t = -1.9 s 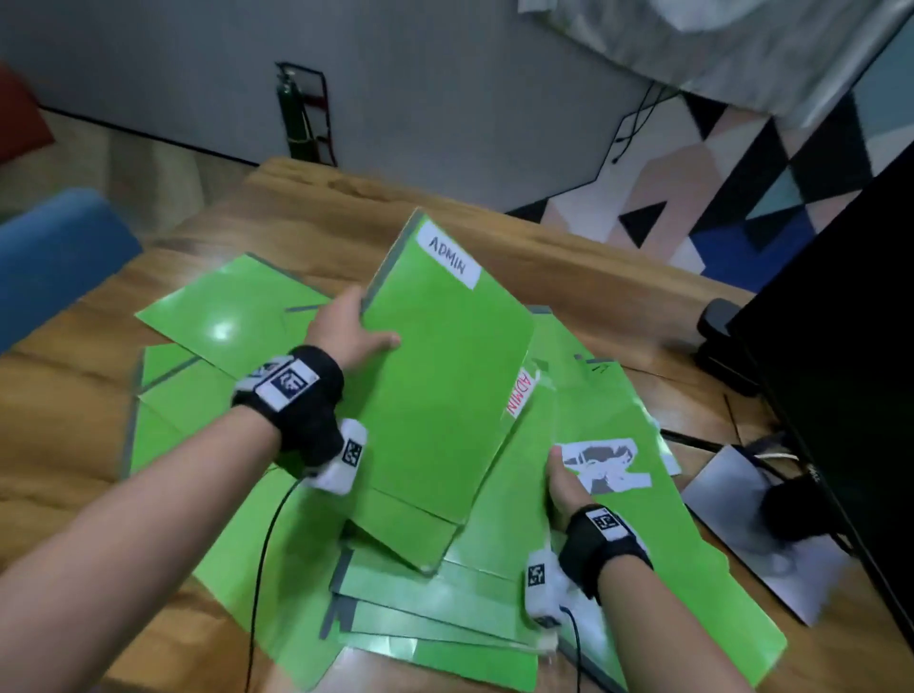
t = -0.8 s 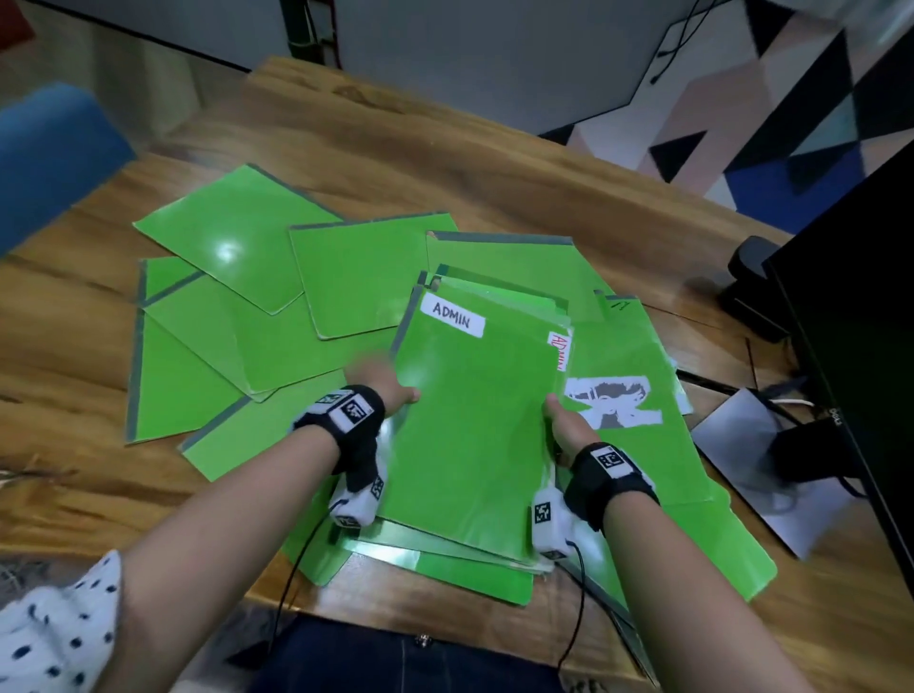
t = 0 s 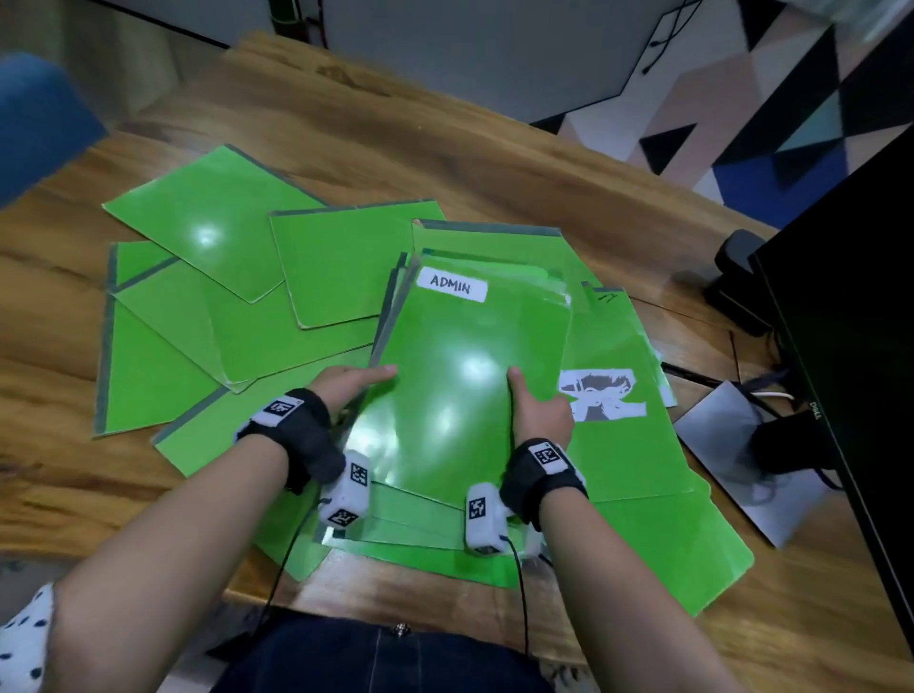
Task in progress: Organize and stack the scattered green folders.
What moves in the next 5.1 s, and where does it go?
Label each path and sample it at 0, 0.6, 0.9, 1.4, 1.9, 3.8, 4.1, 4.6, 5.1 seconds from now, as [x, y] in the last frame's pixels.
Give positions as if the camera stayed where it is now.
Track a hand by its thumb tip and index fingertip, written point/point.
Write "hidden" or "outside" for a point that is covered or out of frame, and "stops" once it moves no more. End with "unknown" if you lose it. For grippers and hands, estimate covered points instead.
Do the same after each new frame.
green folders labeled ADMIN: [457, 383] [417, 350] [401, 330] [391, 366] [367, 344] [363, 361] [353, 393] [297, 352] [294, 337]
stack of green folders: [450, 414] [409, 378] [396, 357] [385, 392] [366, 373] [362, 388] [359, 407] [348, 404] [364, 403]
green folder with torn label: [607, 396] [595, 402] [583, 415] [556, 421] [615, 295] [540, 186] [497, 231] [453, 340] [420, 364]
left hand: [408, 365]/[375, 380] [374, 359]/[329, 373] [353, 342]/[309, 345] [346, 362]/[292, 364] [320, 346]/[263, 363] [316, 372]/[263, 386] [291, 336]/[263, 372] [315, 352]/[275, 384] [315, 345]/[290, 379]
right hand: [514, 370]/[556, 396] [544, 440]/[589, 393] [513, 468]/[571, 418] [563, 457]/[651, 444] [635, 317]/[709, 303] [552, 239]/[602, 231] [530, 270]/[562, 257] [515, 345]/[542, 316] [488, 373]/[503, 366]

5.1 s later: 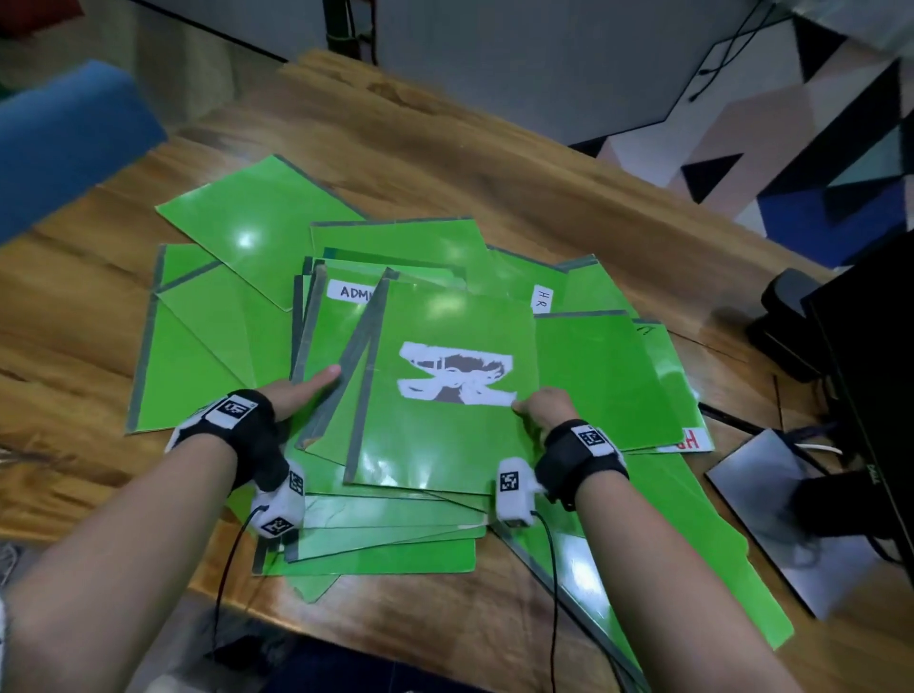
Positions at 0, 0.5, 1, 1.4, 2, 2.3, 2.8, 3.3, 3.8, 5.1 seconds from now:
green folder with torn label: [447, 386] [416, 402] [393, 405] [394, 402] [393, 402] [393, 402] [395, 401] [394, 402] [388, 437] hidden
plain green folder: [600, 379] [600, 379] [600, 379] [580, 395] [593, 378] [681, 308] [627, 392] [691, 304] [554, 283] [394, 449]
green folder with red HR label: [671, 383] [671, 383] [671, 383] [671, 383] [671, 383] hidden hidden hidden [477, 410] [480, 371]
left hand: [346, 361]/[317, 391] [336, 353]/[311, 377] [350, 405]/[301, 407] [354, 402]/[301, 405] [350, 402]/[297, 404] [350, 403]/[297, 403] [350, 402]/[294, 401] [352, 402]/[294, 400] [343, 373]/[305, 393] [350, 407]/[300, 412]
right hand: [516, 401]/[531, 394] [489, 410]/[509, 391] [458, 438]/[475, 420] [605, 444]/[653, 463] [600, 404]/[614, 412] [710, 362]/[721, 374] [618, 447]/[636, 431] [701, 348]/[720, 349] [596, 290]/[633, 281] [474, 425]/[485, 411]

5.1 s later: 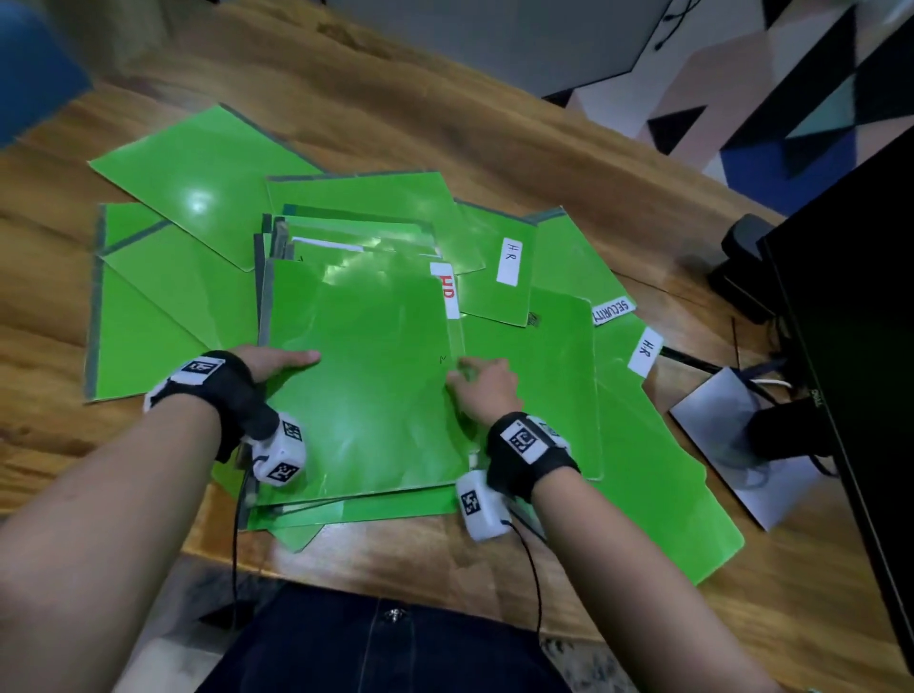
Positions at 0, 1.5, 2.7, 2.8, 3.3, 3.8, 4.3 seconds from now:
plain green folder: [364, 380] [366, 383] [363, 376] [364, 375] [367, 382] [327, 410] [295, 324]
green folders with scribbled mark: [543, 379] [594, 406] [583, 485] [585, 487] [621, 428] [472, 318] [435, 370]
left hand: [322, 364]/[270, 373] [321, 362]/[268, 369] [320, 359]/[264, 367] [321, 359]/[265, 368] [322, 362]/[267, 368] [304, 332]/[270, 368] [332, 352]/[276, 377]
right hand: [449, 375]/[459, 362] [655, 349]/[662, 337] [576, 451]/[625, 406] [577, 450]/[629, 432] [615, 354]/[653, 335] [545, 289]/[582, 294] [518, 353]/[539, 335]

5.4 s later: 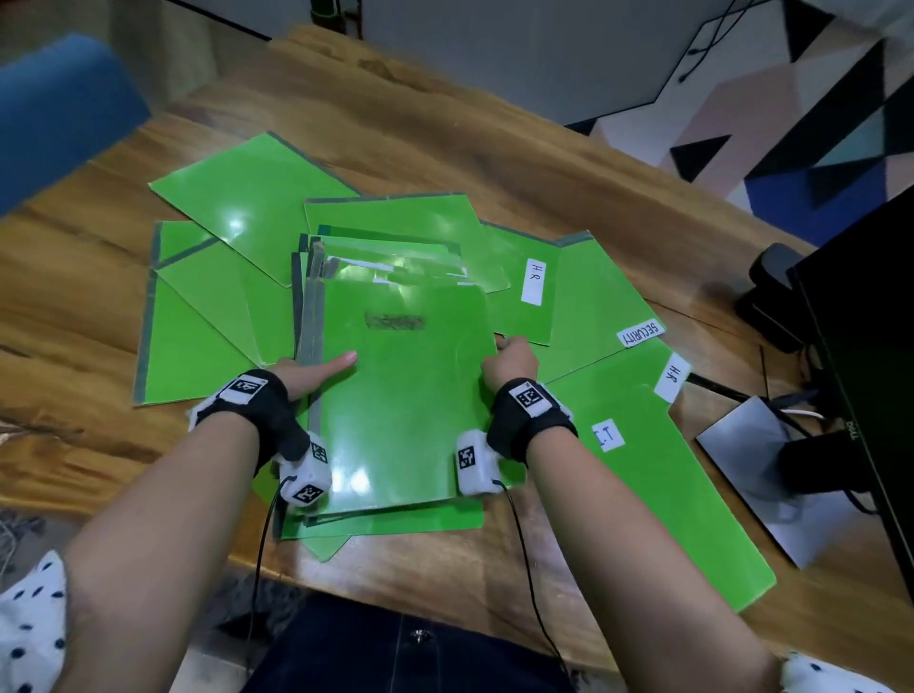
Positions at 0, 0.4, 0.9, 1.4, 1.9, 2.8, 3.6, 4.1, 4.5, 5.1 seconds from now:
green folder labeled I.T: [643, 500] [643, 500] [614, 511] [588, 523] [627, 449] [558, 397] [678, 263] [452, 403] [433, 381] [415, 409]
green folder with corner H.R. label: [628, 389] [628, 389] [628, 389] [628, 389] [641, 387] [656, 385] [748, 117] [444, 293] hidden hidden
left hand: [365, 358]/[305, 378] [353, 377]/[297, 383] [351, 376]/[298, 378] [352, 376]/[298, 383] [350, 376]/[298, 380] [354, 376]/[293, 374] [356, 382]/[302, 385] [354, 344]/[312, 377] [354, 346]/[307, 376] [358, 354]/[303, 381]
right hand: [497, 363]/[504, 346] [487, 387]/[499, 356] [565, 472]/[647, 447] [591, 485]/[672, 455] [654, 397]/[684, 371] [610, 410]/[623, 429] [728, 262]/[786, 245] [531, 395]/[553, 380] [523, 351]/[533, 338] [479, 407]/[512, 387]

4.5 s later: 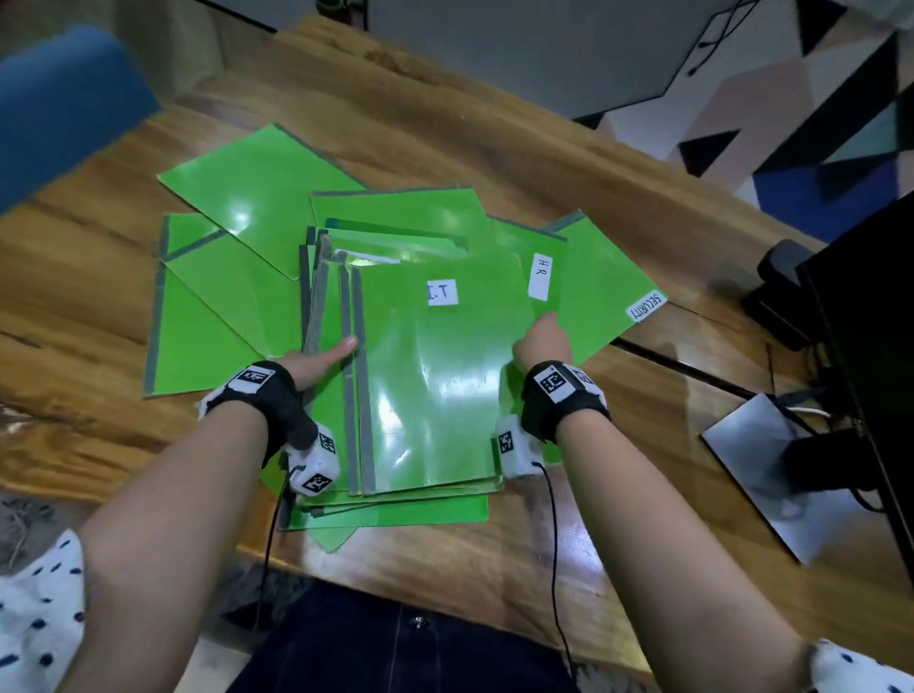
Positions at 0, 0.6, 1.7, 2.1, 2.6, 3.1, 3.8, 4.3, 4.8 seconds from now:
green folder labeled I.T: [440, 374] [422, 402] [407, 380] stops
green folder labeled H.R: [526, 264] [526, 264] [526, 264] [530, 264] [607, 189] [605, 186] [597, 289] [591, 279] [619, 258]
green folder labeled SECURITY: [600, 286] [600, 286] [600, 286] [600, 286] [600, 286] [600, 286] [600, 286] [600, 286] [617, 210]
left hand: [361, 339]/[314, 369] [366, 347]/[310, 374] [361, 364]/[293, 353] stops
right hand: [530, 346]/[539, 333] [485, 401]/[518, 382] [527, 327]/[540, 335] [553, 304]/[555, 309] [688, 190]/[696, 158] [623, 257]/[637, 261] [594, 365]/[600, 333] [590, 321]/[605, 333] [638, 299]/[641, 308]

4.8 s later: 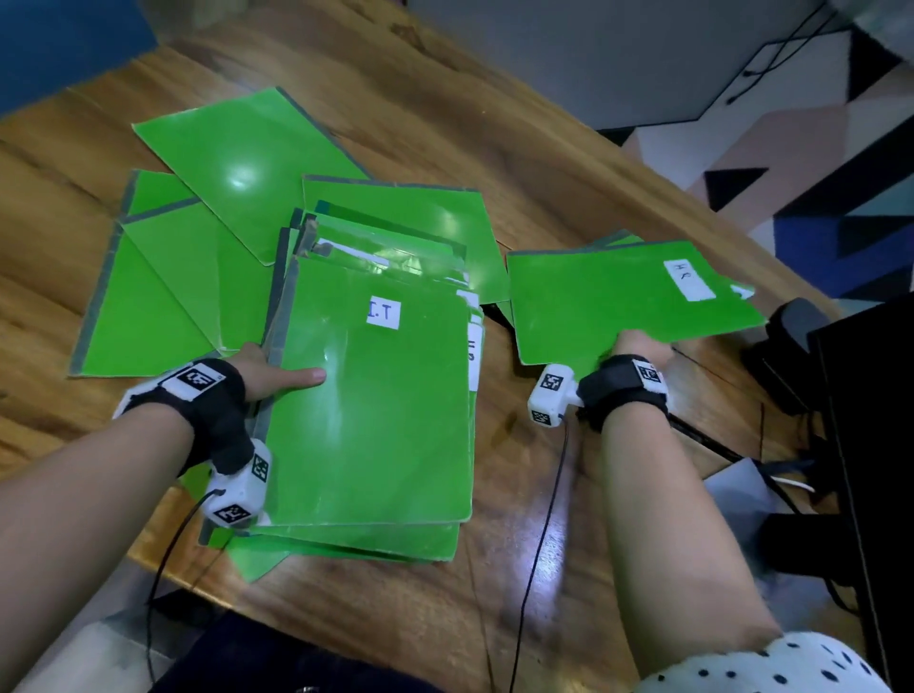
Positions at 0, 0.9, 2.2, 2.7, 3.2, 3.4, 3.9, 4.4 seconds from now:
stack of green folders: [368, 389] [377, 403] [459, 431] [506, 443] [506, 447] [505, 446] stops
green folder labeled H.R: [621, 300] [412, 393] [469, 419] [512, 430] stops
green folder labeled SECURITY: [628, 246] hidden [587, 383] [624, 418] hidden hidden hidden hidden
plain green folder: [407, 214] [407, 214] [407, 214] [407, 214] [407, 214] [380, 281] [361, 336] [368, 323]
pale green folder: hidden hidden [242, 433] [306, 434] [307, 409] [312, 411] [306, 441] [306, 441]
left hand: [322, 371]/[251, 349] [328, 347]/[292, 366] [413, 353]/[377, 356] [356, 421]/[340, 341] [359, 388]/[359, 319] [348, 385]/[343, 330] [346, 371]/[363, 343] [295, 304]/[262, 282]
right hand: [635, 344]/[637, 352] [507, 394]/[509, 384] [533, 422]/[541, 449] [579, 444]/[590, 484] [569, 445]/[597, 479] stops

